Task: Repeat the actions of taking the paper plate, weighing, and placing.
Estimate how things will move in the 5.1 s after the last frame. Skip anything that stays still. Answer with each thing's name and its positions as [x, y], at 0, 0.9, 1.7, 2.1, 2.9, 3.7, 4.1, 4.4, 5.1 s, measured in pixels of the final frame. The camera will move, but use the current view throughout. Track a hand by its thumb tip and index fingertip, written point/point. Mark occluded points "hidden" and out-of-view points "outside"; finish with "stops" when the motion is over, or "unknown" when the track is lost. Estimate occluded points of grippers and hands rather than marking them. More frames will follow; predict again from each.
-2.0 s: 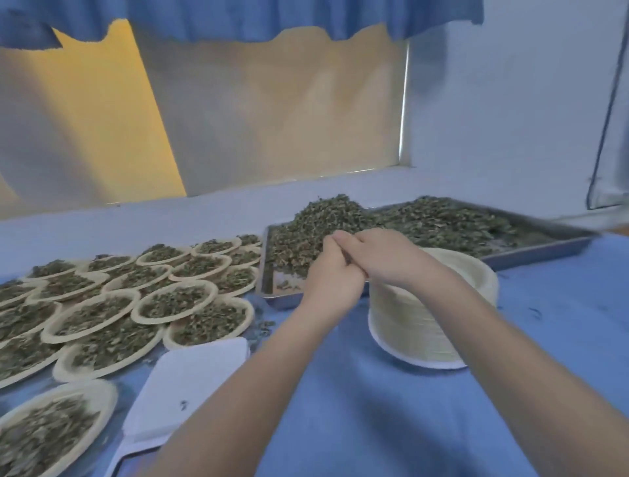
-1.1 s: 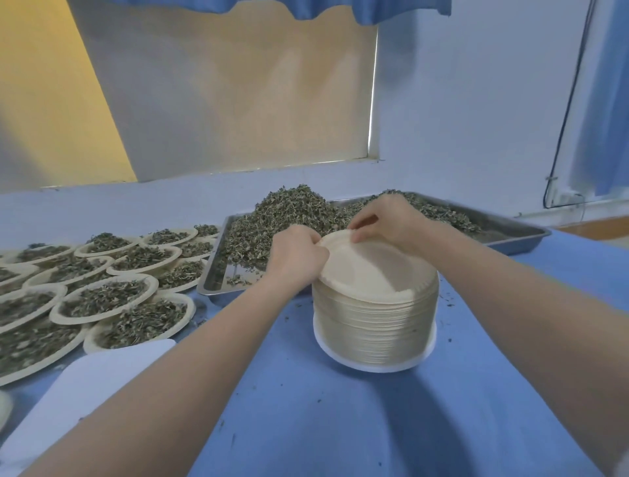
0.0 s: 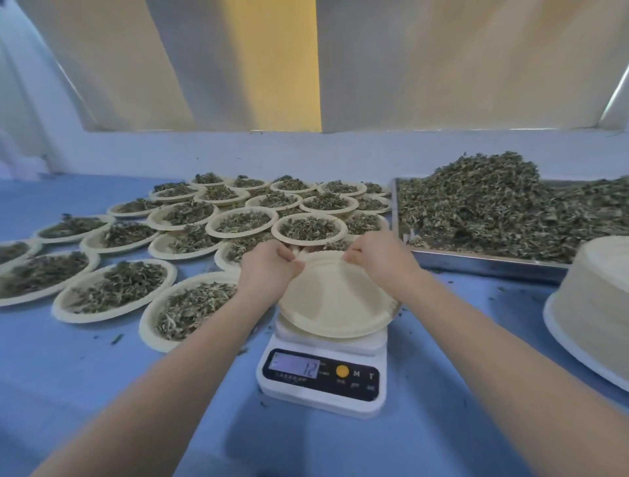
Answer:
beige paper plate: [337, 294] [333, 317] stops
handful of dried leaves: hidden hidden hidden hidden [458, 263] [422, 259] [412, 247] [414, 249] [434, 222]
left hand: [302, 259]/[295, 261] [303, 253]/[304, 236] [416, 228]/[415, 216] [418, 232]/[418, 223] [415, 232]/[419, 221] [401, 207]/[415, 203] [406, 220]/[420, 217] [409, 220]/[419, 214] [415, 201]/[409, 219]
right hand: [356, 255]/[354, 256] [341, 224]/[341, 243] [454, 215]/[472, 220] [511, 240]/[555, 244] [453, 221]/[459, 230] [399, 230]/[401, 240] [392, 239]/[414, 259] [401, 235]/[416, 249] [458, 190]/[454, 197]

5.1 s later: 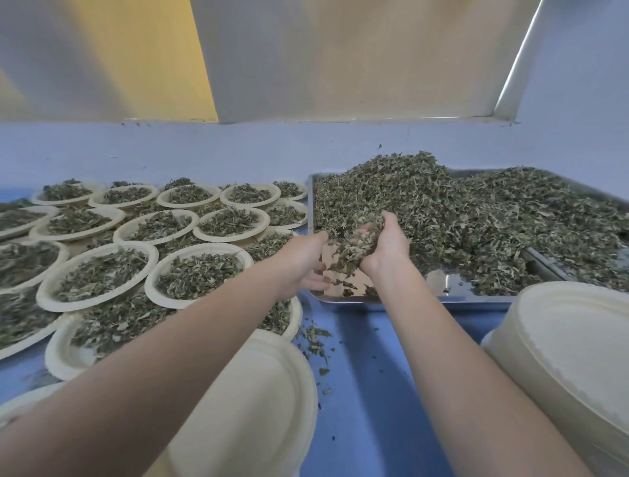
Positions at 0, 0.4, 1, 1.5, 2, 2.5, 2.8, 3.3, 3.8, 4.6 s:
beige paper plate: [241, 411] [241, 411] [241, 411] [241, 411] [251, 371] [122, 318] outside outside outside outside
handful of dried leaves: [354, 248] [261, 293] [219, 426] [219, 426] [221, 429] [40, 361] outside outside outside outside
left hand: [328, 235]/[324, 250] [221, 238]/[241, 268] [123, 331]/[152, 346] [176, 331]/[196, 318] [163, 356]/[165, 325] outside outside outside outside [150, 245]/[187, 233]
right hand: [376, 211]/[373, 221] [265, 215]/[251, 235] [131, 379]/[162, 317] [204, 335]/[185, 303] [261, 325]/[262, 305] [122, 247]/[141, 232] outside outside outside [138, 199]/[160, 239]

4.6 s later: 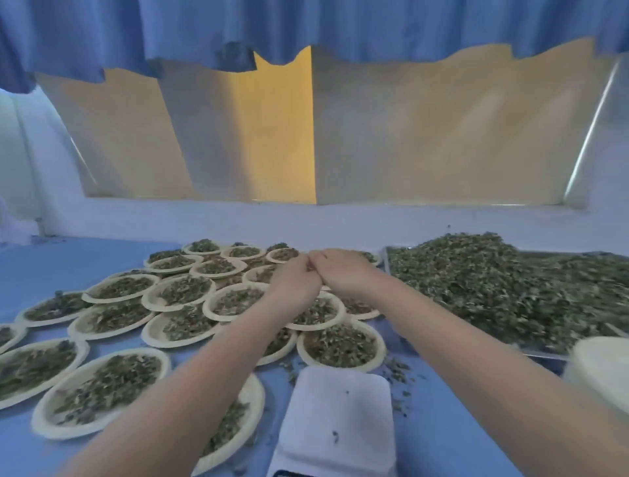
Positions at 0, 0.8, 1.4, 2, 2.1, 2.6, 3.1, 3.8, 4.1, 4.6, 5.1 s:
beige paper plate: [604, 369] outside outside [341, 373] [333, 386] [340, 396] stops
handful of dried leaves: hidden hidden hidden hidden hidden hidden hidden hidden hidden [426, 306] [432, 328]
left hand: [314, 272]/[333, 268] [585, 371]/[592, 374] [539, 311]/[551, 308] [297, 372]/[297, 355] [285, 381]/[286, 366] [283, 363]/[286, 363] [292, 364]/[277, 338] [425, 310]/[417, 309] [416, 296]/[417, 288] [403, 298]/[409, 291] [402, 303]/[403, 289]
right hand: [312, 247]/[310, 272] [588, 344]/[569, 336] [580, 307]/[568, 299] [363, 342]/[369, 339] [356, 350]/[362, 349] [368, 326]/[362, 339] [392, 328]/[382, 334] [447, 299]/[461, 292] [439, 305]/[448, 288] [402, 275]/[410, 282] [403, 313]/[405, 313]

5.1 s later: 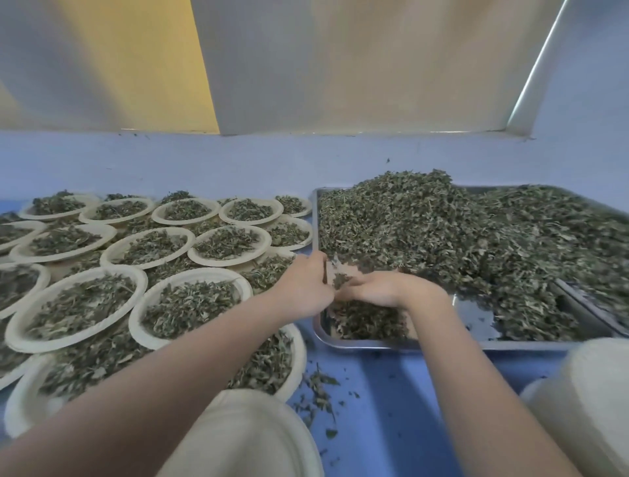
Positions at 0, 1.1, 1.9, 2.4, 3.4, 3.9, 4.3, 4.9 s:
handful of dried leaves: [367, 318] [328, 290] outside stops
left hand: [327, 285]/[329, 261] [242, 319]/[246, 284] [100, 441]/[134, 374] [121, 432]/[146, 375] [95, 433]/[115, 374] [91, 407]/[134, 385] [112, 405]/[151, 384] [255, 329]/[265, 298]
right hand: [329, 294]/[335, 286] [303, 244]/[310, 249] outside/[124, 443] outside/[163, 406] [164, 464]/[151, 452] [101, 445]/[172, 473] [156, 365]/[173, 363] [314, 302]/[344, 265]

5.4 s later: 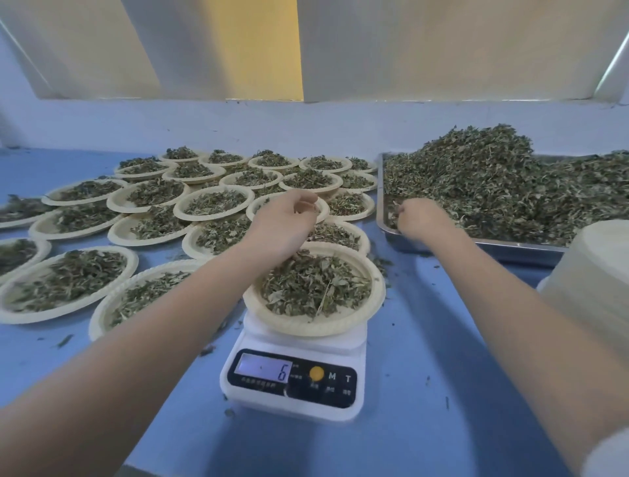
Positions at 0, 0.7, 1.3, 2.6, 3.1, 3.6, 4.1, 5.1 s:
beige paper plate: [314, 288] [314, 288] [314, 288] [314, 288] [314, 288] [314, 288] [315, 286] [219, 172]
handful of dried leaves: [313, 284] [313, 284] [313, 284] [313, 284] [313, 284] [313, 284] [315, 282] [210, 161]
left hand: [308, 208]/[318, 192] [302, 216]/[317, 200] [261, 217]/[274, 198] [265, 216]/[267, 202] [259, 219]/[259, 207] [272, 246]/[271, 225] [277, 249]/[251, 225] [168, 160]/[163, 152]
right hand: [402, 214]/[402, 225] [385, 215]/[391, 229] [297, 222]/[290, 239] [403, 214]/[387, 200] [336, 208]/[328, 195] [392, 213]/[414, 230] [351, 226]/[361, 215] [254, 155]/[251, 161]

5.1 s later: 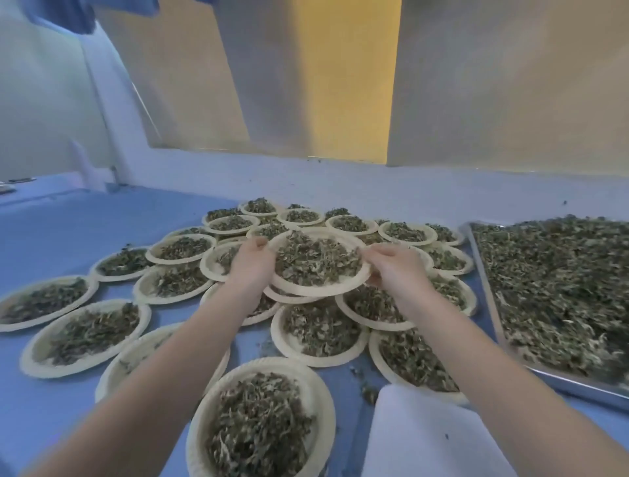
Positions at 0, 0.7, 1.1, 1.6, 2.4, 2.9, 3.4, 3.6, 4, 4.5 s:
beige paper plate: [317, 262] [349, 261] [344, 255] stops
beige paper plate: outside outside outside outside outside outside outside outside [448, 429] [428, 431]
handful of dried leaves: [316, 259] [350, 257] stops
left hand: [271, 248]/[265, 235] [327, 234]/[317, 237] [395, 250]/[393, 234] [612, 390]/outside outside outside outside [570, 328]/[601, 339] [376, 387]/[395, 372] [423, 343]/[425, 327]
right hand: [360, 251]/[354, 256] [375, 242]/[387, 240] [393, 225]/[394, 221] [620, 345]/outside outside outside outside outside/[613, 288] [445, 370]/[437, 357] [512, 314]/[515, 321]

